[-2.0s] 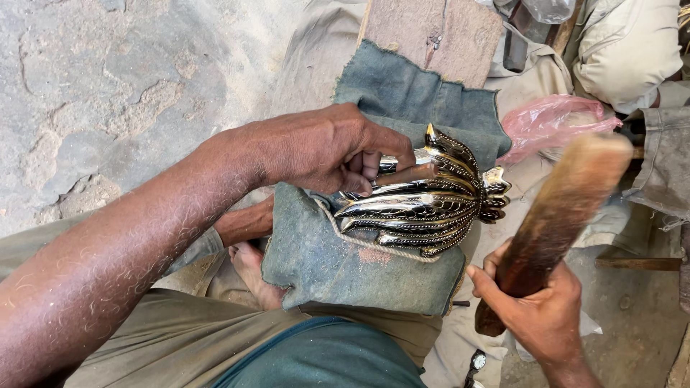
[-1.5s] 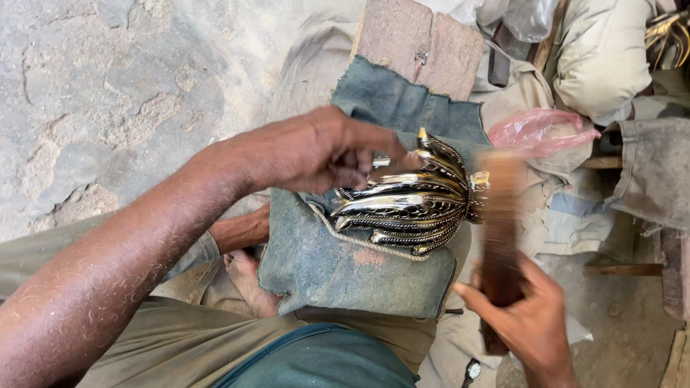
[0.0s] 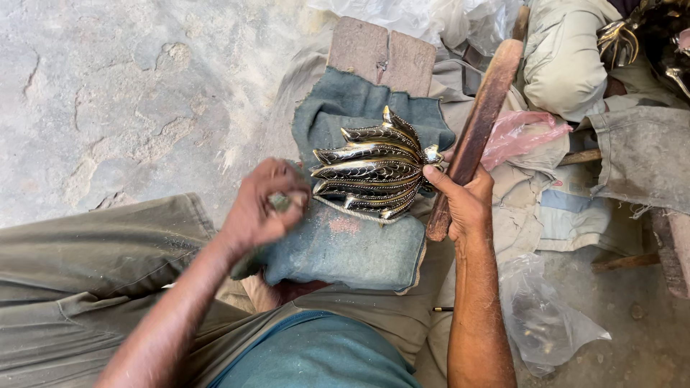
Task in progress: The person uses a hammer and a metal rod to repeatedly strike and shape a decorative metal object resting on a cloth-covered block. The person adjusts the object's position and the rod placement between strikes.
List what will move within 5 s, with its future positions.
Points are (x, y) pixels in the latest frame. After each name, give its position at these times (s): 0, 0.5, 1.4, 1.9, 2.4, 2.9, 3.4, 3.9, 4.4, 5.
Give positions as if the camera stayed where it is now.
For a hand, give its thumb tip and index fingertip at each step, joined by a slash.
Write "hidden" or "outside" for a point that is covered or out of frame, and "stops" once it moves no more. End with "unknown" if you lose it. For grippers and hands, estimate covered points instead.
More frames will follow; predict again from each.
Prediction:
wooden mallet stick: (474, 138) (477, 120) (443, 135) (417, 137) (422, 135) (450, 177) (437, 277) (510, 226) (535, 179) (504, 136)
short metal punch rod: (293, 197) (303, 246) (305, 198) (405, 259) (295, 182) (258, 158) (357, 109) (402, 112) (395, 109) (387, 118)
brass lotus-shaped ornament: (377, 170) (376, 166) (368, 181) (366, 177) (372, 182) (363, 184) stops
thin rope loop: (347, 211) (349, 217) (355, 206) (336, 207) (366, 190) (354, 200) stops
left hand: (302, 202)/(306, 199) (326, 239)/(317, 207) (317, 190)/(312, 180) (405, 263)/(388, 241) (311, 190)/(315, 176) (256, 172)/(265, 156) (361, 138)/(359, 125) (388, 137)/(392, 123) (387, 137)/(400, 101) (381, 141)/(396, 105)
right hand: (427, 170)/(445, 156) (421, 170)/(443, 149) (406, 189)/(424, 166) (401, 191)/(421, 165) (404, 192)/(421, 171) (414, 212)/(430, 200) (416, 295)/(429, 294) (443, 258)/(460, 236) (470, 229)/(486, 216) (547, 168)/(546, 125)

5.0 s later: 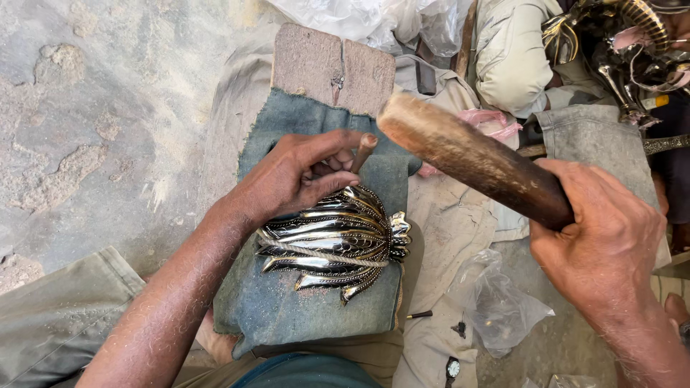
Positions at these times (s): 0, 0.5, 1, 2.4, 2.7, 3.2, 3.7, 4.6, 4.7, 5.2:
wooden mallet stick: (491, 170) (478, 181) (499, 174) (450, 253) (483, 254) (456, 249) (504, 242) (508, 237) (497, 238) (534, 234)
short metal punch rod: (362, 155) (358, 166) (325, 147) (420, 219) (421, 215) (420, 216) (416, 214) stops
left hand: (358, 182)/(372, 140) (355, 185)/(364, 155) (358, 171)/(353, 132) (399, 234)/(434, 210) (395, 232)/(433, 205) (385, 230)/(432, 206) (384, 227)/(429, 201) (385, 226)/(425, 198) stops
right hand: (535, 206)/(536, 164) (537, 207)/(531, 169) (514, 207)/(524, 187) (439, 280)/(452, 262) (439, 277)/(454, 261) (443, 272)/(456, 255) (451, 270)/(461, 252) (466, 263)/(481, 246) (469, 263)/(480, 245) (478, 258)/(492, 244)

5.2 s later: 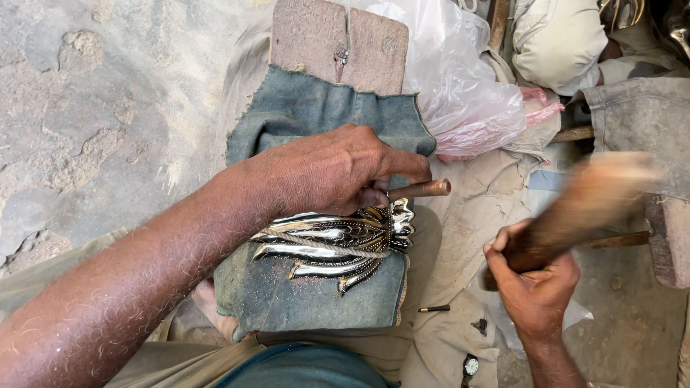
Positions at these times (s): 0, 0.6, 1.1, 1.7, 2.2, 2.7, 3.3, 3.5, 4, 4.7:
wooden mallet stick: (561, 224) (565, 222) (504, 221) (517, 211) (605, 202) (521, 199) (539, 184) (530, 184) (581, 163) (544, 167)
short metal punch rod: (418, 191) (417, 185) (416, 183) (418, 178) (407, 177) (405, 175) (395, 169) (395, 170) (392, 165) (376, 163)
left hand: (383, 206)/(430, 175) (387, 201)/(432, 168) (379, 200)/(432, 167) (379, 198)/(427, 158) (377, 191)/(416, 154) (369, 190)/(409, 159) (367, 190)/(402, 153) (363, 192)/(401, 153) (360, 189)/(392, 152) (351, 189)/(386, 147)
right hand: (493, 248)/(510, 234) (495, 244)/(513, 234) (501, 244)/(519, 238) (509, 240)/(529, 223) (520, 234)/(537, 218) (521, 231)/(537, 214) (516, 223)/(532, 211) (518, 224)/(532, 209) (521, 221)/(530, 201) (509, 218)/(521, 194)

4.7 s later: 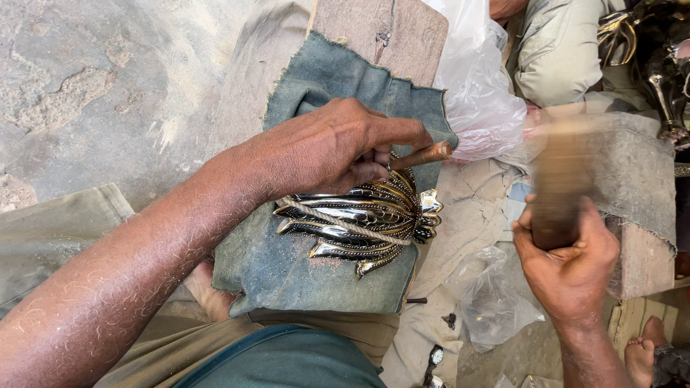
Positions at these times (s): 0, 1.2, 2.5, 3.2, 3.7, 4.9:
wooden mallet stick: (563, 185) (587, 171) (502, 186) (526, 168) (493, 189) (521, 168)
short metal punch rod: (420, 157) (413, 152) (400, 150) (377, 148) (369, 148) (370, 144)
left hand: (386, 179)/(436, 143) (377, 172)/(421, 137) (365, 171)/(402, 135) (363, 174)/(391, 142) (360, 166)/(370, 146) (357, 165)/(380, 132)
right hand: (520, 227)/(537, 206) (525, 213)/(541, 202) (515, 211)/(534, 193) (519, 216)/(541, 181) (524, 217)/(540, 184) (535, 212)/(545, 183)

